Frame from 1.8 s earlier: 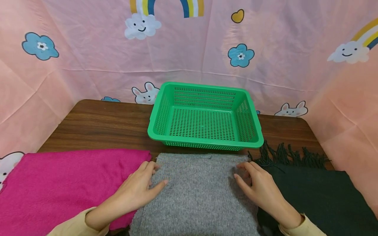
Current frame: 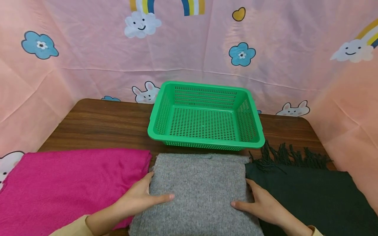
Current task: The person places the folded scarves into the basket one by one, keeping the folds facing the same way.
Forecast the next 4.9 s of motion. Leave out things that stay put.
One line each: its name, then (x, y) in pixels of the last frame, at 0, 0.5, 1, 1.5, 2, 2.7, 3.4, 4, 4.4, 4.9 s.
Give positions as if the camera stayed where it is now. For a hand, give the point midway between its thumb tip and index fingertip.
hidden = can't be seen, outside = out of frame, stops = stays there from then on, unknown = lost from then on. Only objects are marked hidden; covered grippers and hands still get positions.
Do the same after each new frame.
folded gray wool scarf: (200, 198) (200, 199) (201, 199) (201, 199) (201, 197) (204, 194) (206, 183) (206, 162) (207, 144) (207, 141)
left hand: (158, 181) (166, 182) (173, 187) (175, 185) (169, 182) (166, 179) (165, 168) (164, 149) (167, 133) (165, 132)
right hand: (233, 187) (226, 191) (222, 187) (221, 186) (227, 187) (236, 186) (240, 172) (240, 153) (240, 138) (239, 137)

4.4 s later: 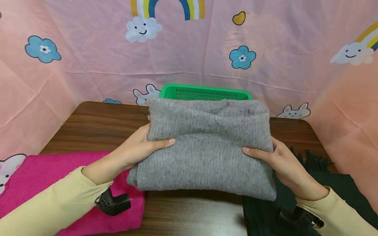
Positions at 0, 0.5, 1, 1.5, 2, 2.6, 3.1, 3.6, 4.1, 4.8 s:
folded gray wool scarf: (208, 147) (208, 144) (210, 127) (212, 113) (213, 116) (211, 123) (210, 126) (208, 131) (206, 131) (205, 134)
left hand: (167, 135) (166, 134) (168, 116) (168, 106) (171, 110) (171, 119) (167, 121) (162, 121) stops
right hand: (240, 140) (239, 140) (239, 125) (242, 113) (242, 117) (237, 126) (236, 128) (236, 125) stops

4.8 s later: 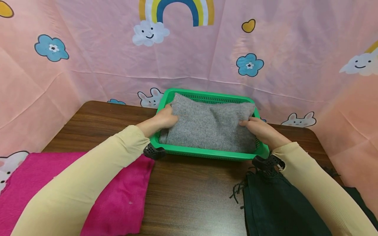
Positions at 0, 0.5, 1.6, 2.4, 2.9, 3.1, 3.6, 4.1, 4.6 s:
left hand: (167, 109) (166, 111) (172, 122) (176, 127) (169, 128) (163, 132) (153, 142) (135, 157) (123, 181)
right hand: (239, 119) (241, 118) (235, 126) (231, 128) (232, 132) (232, 137) (237, 142) (235, 153) (227, 167)

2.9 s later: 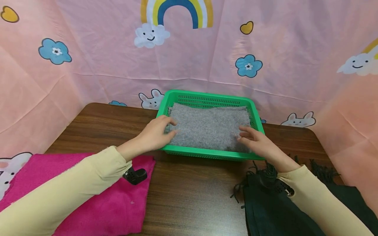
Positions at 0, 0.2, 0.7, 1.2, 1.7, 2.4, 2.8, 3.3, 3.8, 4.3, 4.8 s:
folded magenta scarf: (90, 205) (90, 205) (90, 205) (90, 205) (90, 205) (80, 193) (94, 195) (119, 198) (145, 199) (168, 199) (178, 200)
left hand: (170, 128) (164, 132) (154, 142) (136, 156) (125, 181) (121, 190) (136, 192) (161, 195) (185, 196) (206, 198) (214, 199)
right hand: (231, 132) (232, 137) (236, 142) (235, 153) (226, 166) (216, 180) (212, 185) (210, 188) (210, 190) (216, 187) (224, 189)

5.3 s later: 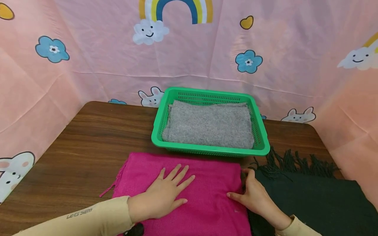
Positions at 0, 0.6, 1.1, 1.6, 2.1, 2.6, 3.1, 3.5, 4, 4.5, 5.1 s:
folded magenta scarf: (180, 196) (180, 196) (181, 197) (184, 197) (190, 197) (194, 197) (199, 197) (202, 195) (205, 190) (206, 179) (211, 154)
left hand: (185, 188) (139, 180) (130, 177) (142, 179) (153, 179) (152, 176) (157, 175) (157, 175) (157, 170) (158, 157) (163, 136)
right hand: (229, 181) (227, 184) (222, 185) (215, 186) (217, 191) (230, 190) (237, 189) (242, 189) (247, 186) (249, 172) (251, 151)

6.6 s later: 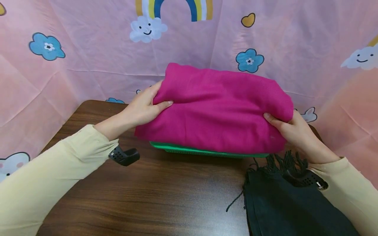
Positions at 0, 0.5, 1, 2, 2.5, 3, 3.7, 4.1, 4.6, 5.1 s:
folded magenta scarf: (220, 109) (222, 106) (223, 112) (211, 121) (210, 122) stops
left hand: (167, 92) (171, 90) (174, 100) (166, 107) (168, 103) (166, 110) (158, 118) (168, 126) (176, 131) (175, 133)
right hand: (260, 112) (262, 112) (263, 114) (243, 117) (241, 115) (240, 118) (246, 123) (239, 132) (237, 135) (238, 136)

